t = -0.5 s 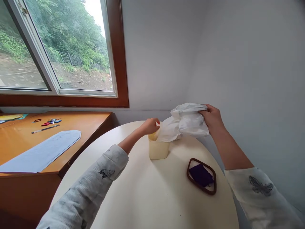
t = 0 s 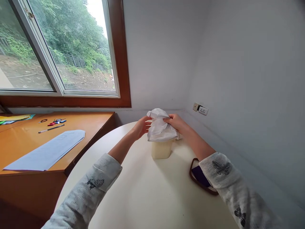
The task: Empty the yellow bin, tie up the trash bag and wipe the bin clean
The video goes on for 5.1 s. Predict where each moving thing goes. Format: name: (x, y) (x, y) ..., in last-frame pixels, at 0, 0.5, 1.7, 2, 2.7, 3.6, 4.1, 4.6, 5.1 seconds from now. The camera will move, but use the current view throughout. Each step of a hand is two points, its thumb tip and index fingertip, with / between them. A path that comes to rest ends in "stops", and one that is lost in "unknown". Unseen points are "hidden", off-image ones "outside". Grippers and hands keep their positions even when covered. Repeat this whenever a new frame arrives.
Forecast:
translucent white plastic bin liner: (161, 127) (156, 131) (159, 138) (160, 145) (162, 150) (159, 148) (153, 159) (151, 163) (149, 157)
small yellow bin: (162, 146) (162, 146) (162, 146) (162, 146) (161, 144) (160, 144) (153, 154) (153, 157) (149, 153)
left hand: (153, 117)/(157, 120) (144, 114)/(153, 119) (150, 127)/(151, 128) (145, 137)/(147, 137) (159, 147)/(149, 127) unknown

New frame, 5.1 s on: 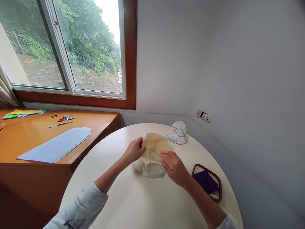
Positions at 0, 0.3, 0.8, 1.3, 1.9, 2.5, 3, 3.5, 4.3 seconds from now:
translucent white plastic bin liner: (153, 156) (155, 162) (153, 163) (155, 165) stops
left hand: (143, 147)/(140, 147) (143, 152)/(140, 151) (141, 151)/(137, 150) (145, 154)/(141, 152) (144, 150)/(141, 149) (145, 152)/(141, 151) (145, 151)/(141, 151) (144, 149)/(144, 146) (143, 148)/(148, 143)
right hand: (162, 160)/(158, 156) (147, 157)/(146, 156) (144, 160)/(143, 152) (141, 153)/(142, 148) (152, 160)/(151, 158) (147, 153)/(147, 150) (148, 158)/(147, 159) unknown

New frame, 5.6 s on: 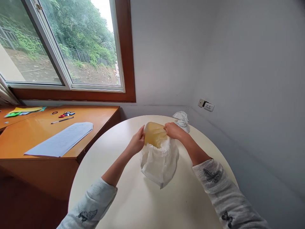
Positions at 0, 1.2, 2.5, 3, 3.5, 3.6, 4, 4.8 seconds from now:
translucent white plastic bin liner: (159, 156) (159, 157) (154, 155) (155, 163) (156, 163) (156, 163) (156, 165) (154, 166)
small yellow bin: (157, 143) (154, 141) (155, 143) (157, 149) (158, 148) (158, 147) (159, 148) (153, 149)
left hand: (146, 133)/(147, 125) (163, 152)/(159, 149) (141, 136)/(146, 133) (148, 141)/(155, 136) (148, 141)/(154, 134) (148, 141)/(154, 134) (148, 140)/(153, 134) (142, 139)/(142, 142)
right hand: (167, 130)/(167, 133) (166, 132)/(165, 131) (166, 131)/(166, 129) (154, 146)/(150, 135) (154, 149)/(152, 147) (156, 153)/(155, 151) (151, 152)/(153, 150) (156, 137)/(151, 138)

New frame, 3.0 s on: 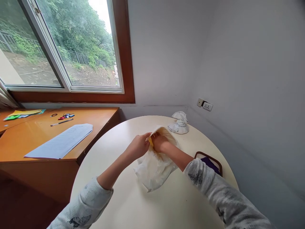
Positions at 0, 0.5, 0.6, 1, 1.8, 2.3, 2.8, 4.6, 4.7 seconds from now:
left hand: (148, 142)/(154, 136) (148, 141)/(154, 135) (148, 141)/(154, 135) (148, 141)/(153, 135) (142, 140)/(142, 143) (150, 155)/(138, 128) (147, 162)/(140, 133) (151, 161)/(149, 153) (151, 159)/(148, 151)
right hand: (154, 146)/(150, 136) (154, 150)/(152, 147) (156, 154)/(155, 151) (151, 152)/(153, 150) (156, 137)/(151, 139) (157, 159)/(157, 155) (160, 161)/(154, 150) unknown

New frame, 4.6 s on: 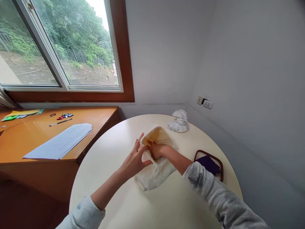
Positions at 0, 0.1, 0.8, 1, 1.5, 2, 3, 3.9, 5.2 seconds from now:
brown square bin rim: (209, 165) (209, 165) (208, 164) (208, 164) (211, 148) (183, 123) (166, 134) (167, 135) (181, 127)
translucent white plastic bin liner: (156, 162) (156, 161) (162, 156) (162, 155) (162, 155) (165, 156) (161, 159) (166, 157) (178, 150)
small yellow bin: (155, 147) (155, 146) (158, 143) (158, 143) (158, 143) (158, 140) (165, 142) (167, 144) (180, 136)
left hand: (151, 160)/(148, 153) (151, 159)/(147, 151) (157, 147)/(150, 138) (157, 149)/(149, 138) (154, 157)/(149, 135) (165, 145)/(169, 141) (157, 143)/(159, 139) (158, 143)/(160, 140) (154, 161)/(154, 149)

